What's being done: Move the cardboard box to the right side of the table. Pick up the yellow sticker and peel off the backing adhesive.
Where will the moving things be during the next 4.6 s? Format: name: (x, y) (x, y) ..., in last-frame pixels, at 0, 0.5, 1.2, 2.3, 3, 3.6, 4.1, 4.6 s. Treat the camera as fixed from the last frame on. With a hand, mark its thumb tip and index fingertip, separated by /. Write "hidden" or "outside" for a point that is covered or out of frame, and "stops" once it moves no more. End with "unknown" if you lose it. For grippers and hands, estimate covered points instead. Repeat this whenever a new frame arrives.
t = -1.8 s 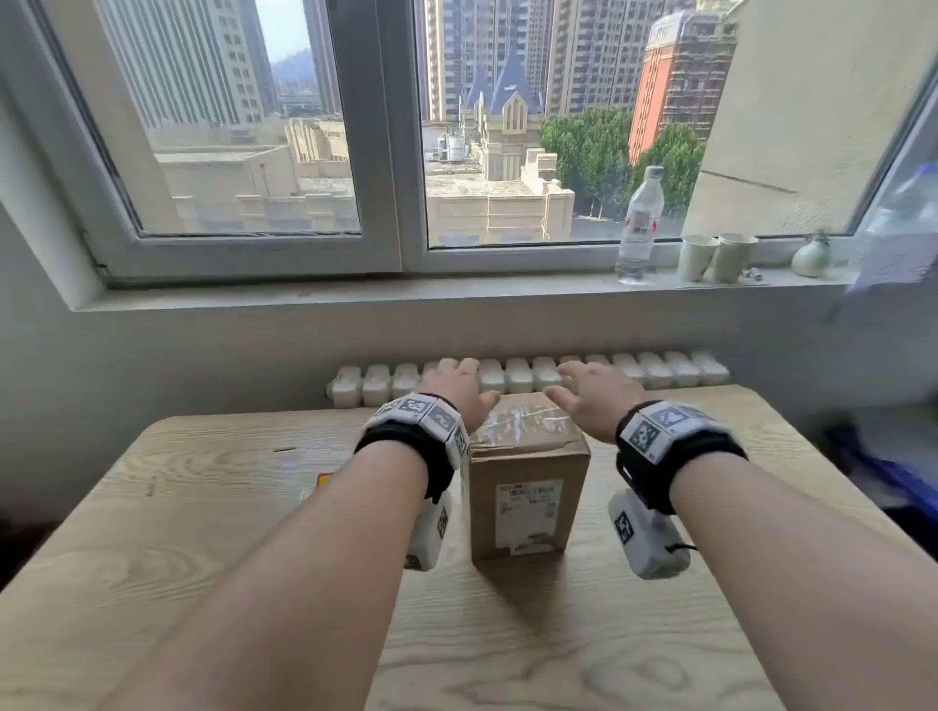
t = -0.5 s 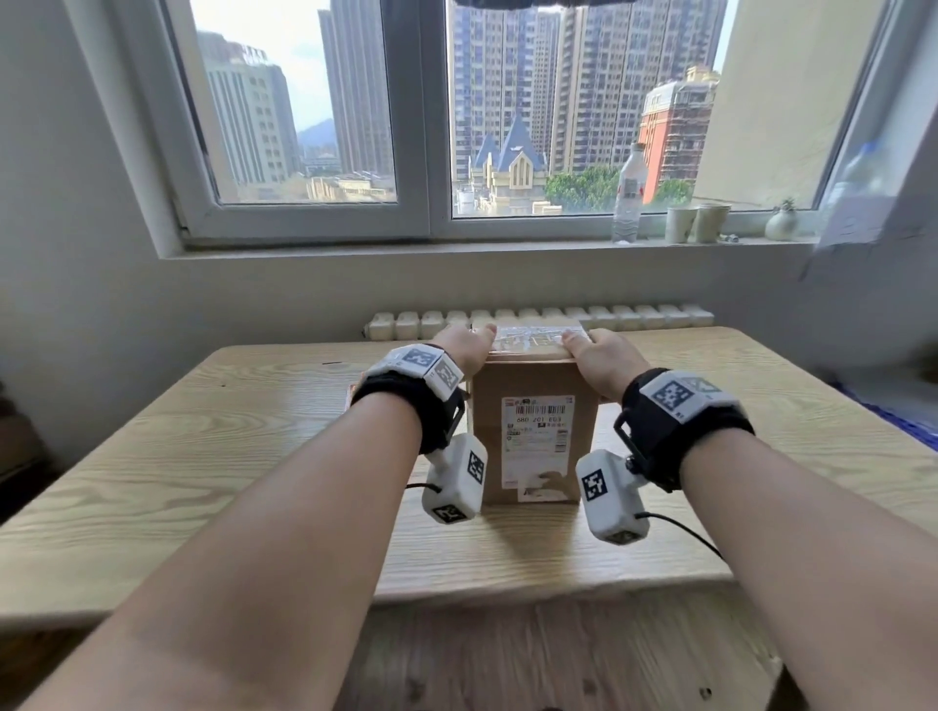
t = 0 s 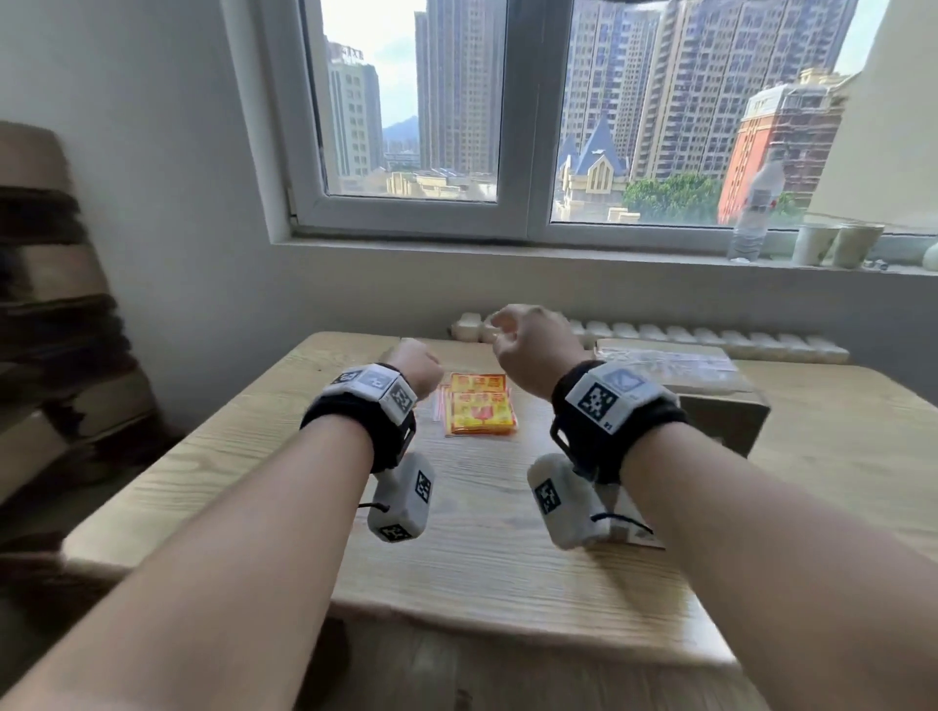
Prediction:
yellow fragile sticker: (481, 409) (474, 407) (478, 396) (483, 367) (487, 401) (484, 409) (492, 420) (492, 411)
left hand: (429, 374)/(441, 389) (447, 393)/(451, 387) (458, 381)/(456, 379) (454, 317)/(456, 323) (464, 338)/(468, 345) (474, 360)/(473, 366) (475, 370)/(475, 357) (458, 391)/(457, 383)
right hand: (496, 332)/(485, 322) (491, 437)/(487, 436) (490, 417)/(484, 411) (516, 370)/(516, 365) (487, 341)/(482, 323) (475, 360)/(476, 349) (491, 366)/(486, 364) (503, 367)/(490, 355)

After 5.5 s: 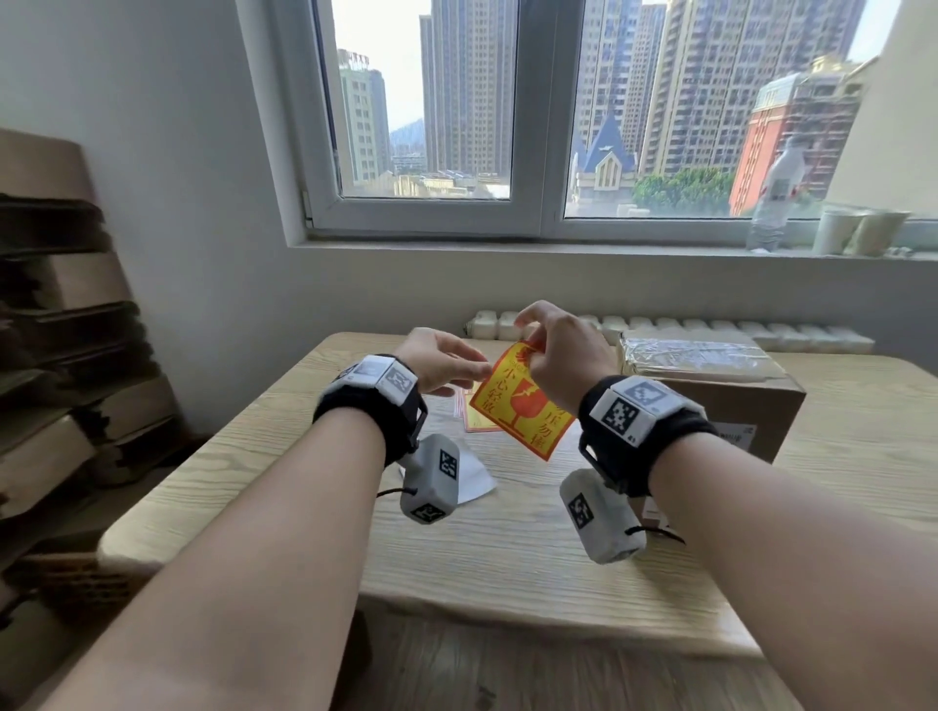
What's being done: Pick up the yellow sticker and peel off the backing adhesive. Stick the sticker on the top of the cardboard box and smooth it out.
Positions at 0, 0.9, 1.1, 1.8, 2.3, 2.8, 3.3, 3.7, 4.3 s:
yellow fragile sticker: (525, 400) (625, 287) (686, 301) (700, 342) (699, 345) (696, 350) (686, 351) (675, 356) (677, 359)
left hand: (491, 374)/(487, 371) (574, 285)/(559, 275) (627, 314)/(626, 300) (684, 350)/(660, 342) (681, 356)/(653, 348) (706, 366)/(646, 347) (700, 341)/(628, 320) (654, 333)/(673, 325) (649, 326)/(648, 334)
right hand: (531, 344)/(512, 321) (666, 306)/(692, 299) (738, 319)/(749, 308) (757, 345)/(739, 333) (745, 351)/(735, 338) (699, 367)/(729, 354) (701, 338)/(728, 302) (713, 340)/(684, 329) (717, 342)/(707, 331)

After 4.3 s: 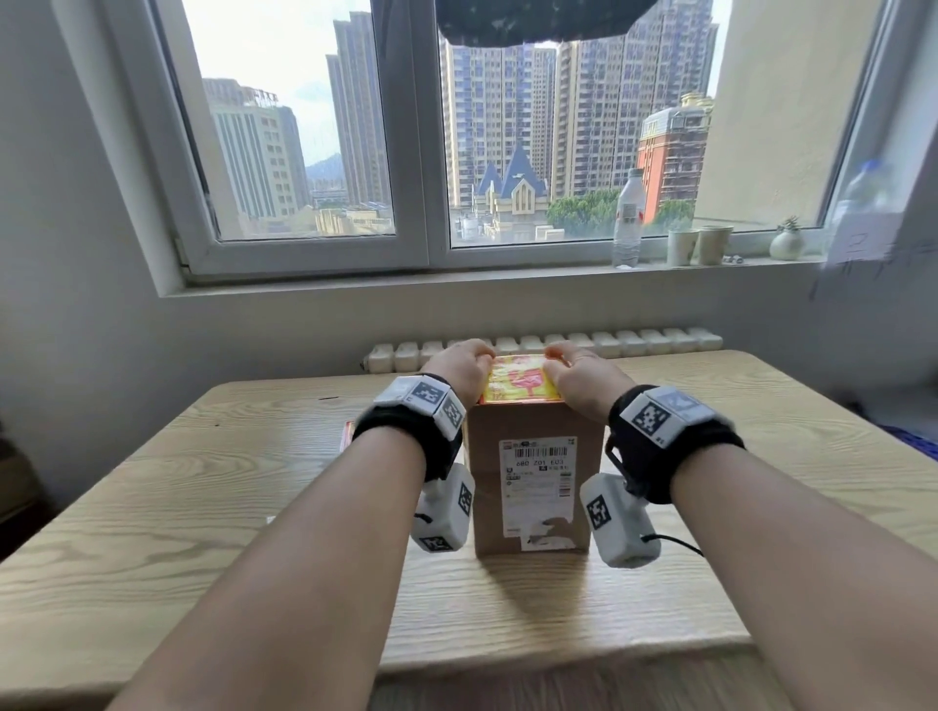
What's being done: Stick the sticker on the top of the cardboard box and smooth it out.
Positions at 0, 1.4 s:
cardboard box: (533, 462) (525, 391)
yellow fragile sticker: (520, 380) (522, 321)
left hand: (490, 352)/(496, 358) (487, 321)/(489, 353)
right hand: (546, 361)/(546, 351) (557, 321)/(553, 357)

